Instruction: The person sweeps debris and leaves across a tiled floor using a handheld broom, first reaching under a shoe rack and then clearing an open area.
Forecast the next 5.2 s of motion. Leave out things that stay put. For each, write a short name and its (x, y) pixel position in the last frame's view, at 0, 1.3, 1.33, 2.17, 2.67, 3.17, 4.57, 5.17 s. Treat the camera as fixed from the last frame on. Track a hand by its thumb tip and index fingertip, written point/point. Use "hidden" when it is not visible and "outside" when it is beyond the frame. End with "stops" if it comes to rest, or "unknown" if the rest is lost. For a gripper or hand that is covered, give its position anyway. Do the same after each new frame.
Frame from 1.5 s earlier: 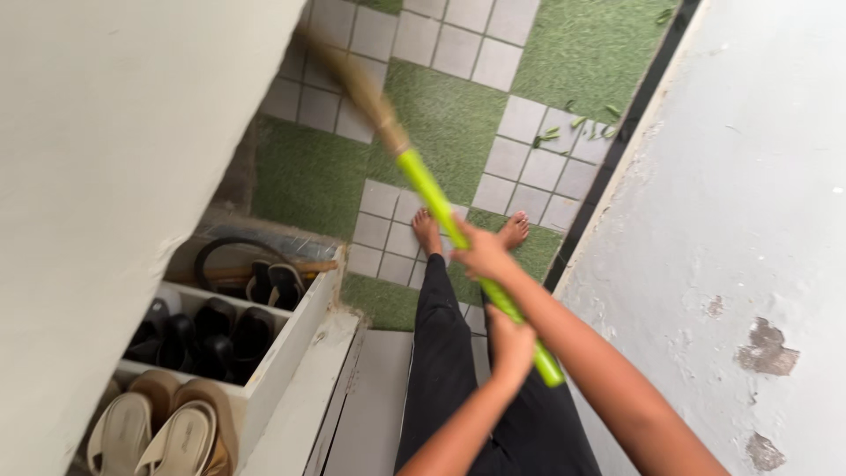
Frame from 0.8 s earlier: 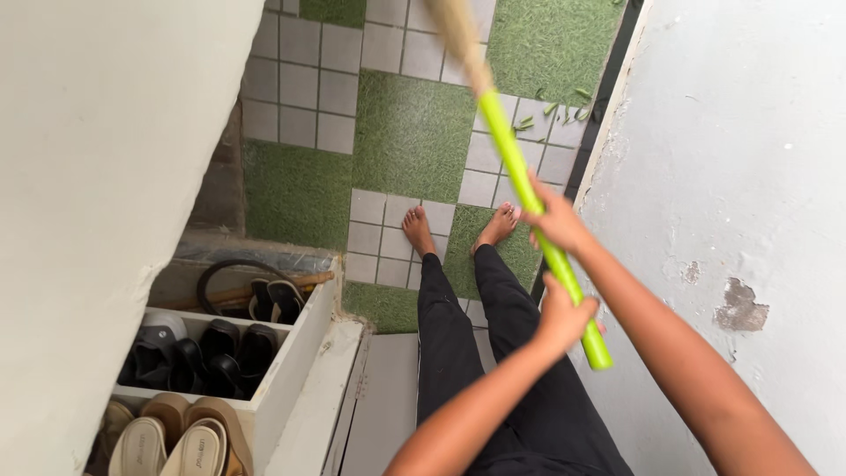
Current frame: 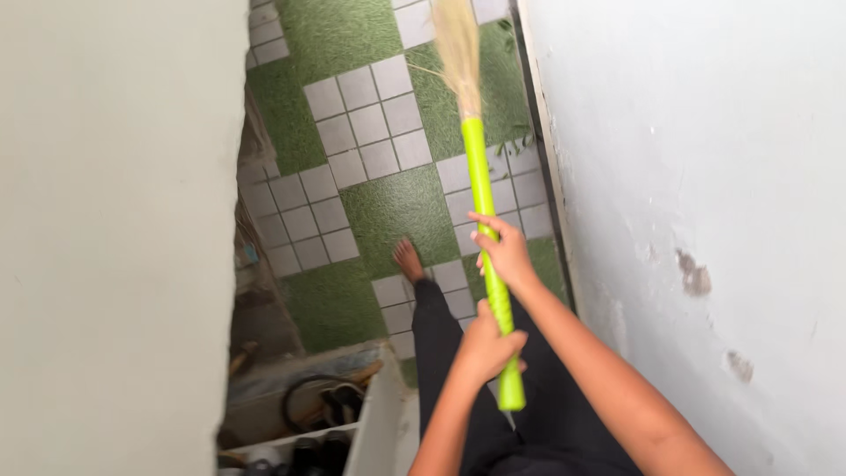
grass broom with lime green handle: (478, 172) (432, 167) (431, 173) (453, 337) (466, 234) (512, 371) (419, 85) (405, 63)
left hand: (517, 336)/(495, 313) (409, 326)/(390, 272) (408, 338)/(388, 284) (439, 437)/(440, 428) (447, 402)/(448, 381) (476, 468)/(480, 454) (420, 245)/(401, 221) (407, 156)/(403, 148)
right hand: (470, 237)/(467, 215) (395, 237)/(434, 204) (394, 245)/(432, 212) (425, 366)/(446, 345) (437, 304)/(464, 273) (486, 383)/(491, 384) (406, 149)/(409, 145) (397, 90)/(400, 100)

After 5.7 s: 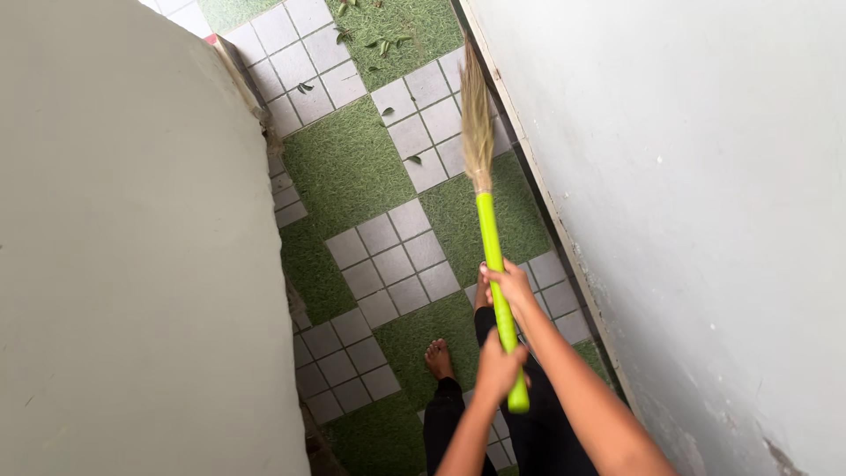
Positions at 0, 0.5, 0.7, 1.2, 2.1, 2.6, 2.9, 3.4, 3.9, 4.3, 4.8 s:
grass broom with lime green handle: (488, 222) (519, 162) (496, 137) (476, 166) (428, 107) (463, 244) (495, 199) (467, 175) (483, 264) (426, 160) (371, 150)
left hand: (526, 350)/(508, 327) (571, 318)/(550, 298) (568, 270)/(536, 252) (571, 290)/(524, 272) (508, 243)/(469, 219) (615, 349)/(570, 326) (597, 267)/(586, 262) (623, 311)/(582, 283) (635, 319)/(609, 302) (558, 298)/(530, 266) (452, 201)/(449, 191)
right hand: (481, 269)/(483, 266) (516, 230)/(526, 205) (503, 193)/(504, 177) (498, 217)/(496, 213) (444, 145)/(439, 130) (490, 287)/(485, 241) (509, 209)/(509, 210) (487, 217)/(486, 176) (506, 289)/(498, 259) (449, 206)/(446, 163) (393, 179)/(389, 150)

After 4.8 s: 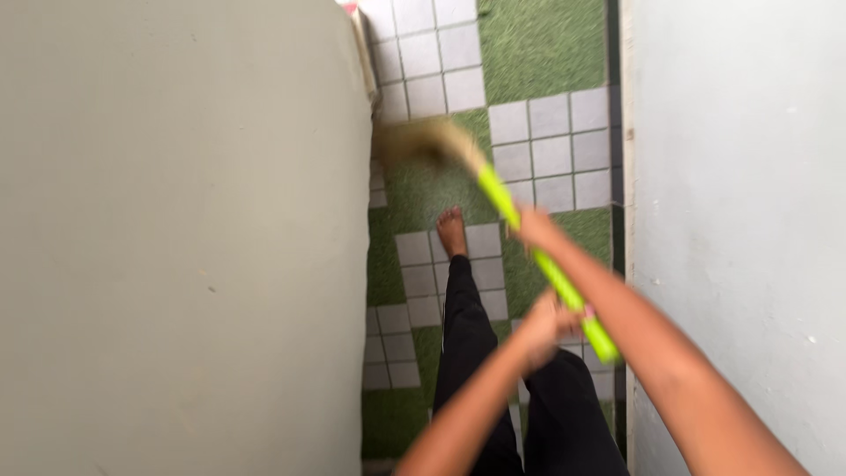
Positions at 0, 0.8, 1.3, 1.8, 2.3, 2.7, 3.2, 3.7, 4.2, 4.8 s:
grass broom with lime green handle: (505, 205) (519, 103) (508, 80) (514, 75) (502, 105) (424, 18) (541, 108) outside outside outside
left hand: (592, 312)/(583, 289) (587, 228)/(586, 216) (553, 276)/(523, 233) (523, 198)/(510, 188) (492, 256)/(490, 236) (479, 182)/(465, 168) (525, 220)/(517, 204) (549, 155)/(508, 112) (583, 94)/(549, 78) (589, 41)/(551, 23)
right hand: (508, 229)/(512, 197) (527, 150)/(539, 129) (500, 138)/(525, 104) (497, 111)/(514, 94) (485, 150)/(516, 135) (424, 71)/(449, 48) (529, 147)/(539, 146) (497, 36)/(515, 13) (544, 29)/(564, 15) outside

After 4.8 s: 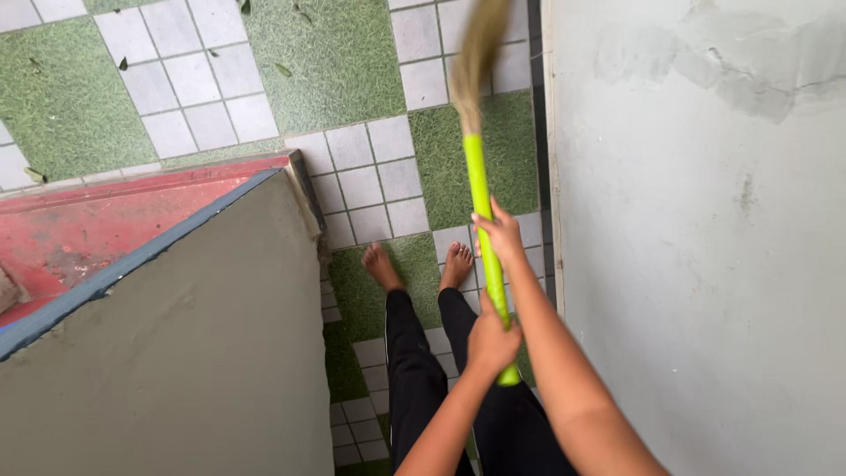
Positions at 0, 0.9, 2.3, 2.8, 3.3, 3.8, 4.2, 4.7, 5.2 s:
grass broom with lime green handle: (476, 172) (312, 171) (341, 146) (442, 199) (430, 171) (287, 162) (326, 118) (443, 61) outside
left hand: (514, 325)/(481, 287) (410, 329)/(385, 307) (435, 322)/(439, 306) (460, 331)/(462, 328) (451, 357)/(448, 335) (369, 295)/(372, 292) (426, 197)/(432, 202) outside outside
right hand: (473, 218)/(491, 194) (330, 225)/(347, 191) (350, 216)/(370, 168) (435, 238)/(447, 225) (415, 244)/(445, 211) (310, 217)/(330, 181) (352, 159)/(364, 132) (515, 60)/(462, 13) outside

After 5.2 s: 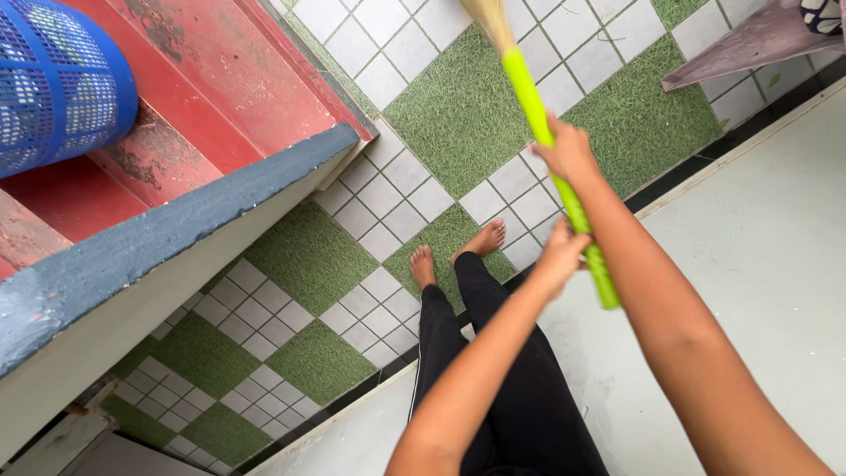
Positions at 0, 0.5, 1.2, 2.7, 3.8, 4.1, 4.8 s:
grass broom with lime green handle: (534, 112) (461, 181) (399, 55) outside outside outside outside
left hand: (589, 236)/(586, 217) (584, 273)/(565, 257) (552, 208)/(523, 180) outside outside outside outside
right hand: (531, 148)/(550, 108) (485, 220)/(487, 183) (434, 130)/(438, 74) outside outside outside outside

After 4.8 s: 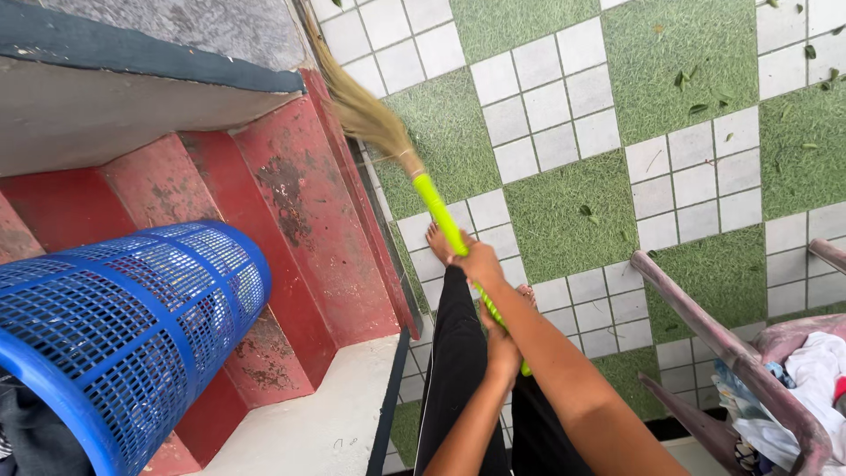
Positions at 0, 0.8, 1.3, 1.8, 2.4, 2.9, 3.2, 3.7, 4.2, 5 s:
grass broom with lime green handle: (434, 201) (424, 149) (398, 96) (457, 64) (358, 26) outside outside outside outside outside
left hand: (526, 314)/(492, 296) (489, 274)/(455, 252) (465, 297)/(438, 252) (478, 217)/(456, 186) (452, 133)/(417, 119) (498, 155)/(475, 102) (469, 98)/(424, 81) (468, 32)/outside (416, 12)/outside (441, 4)/(403, 7)
right hand: (452, 260)/(462, 227) (435, 213)/(446, 182) (407, 196)/(425, 154) (450, 136)/(471, 111) (385, 99)/(395, 67) (477, 37)/(507, 3) (383, 31)/outside outside outside outside

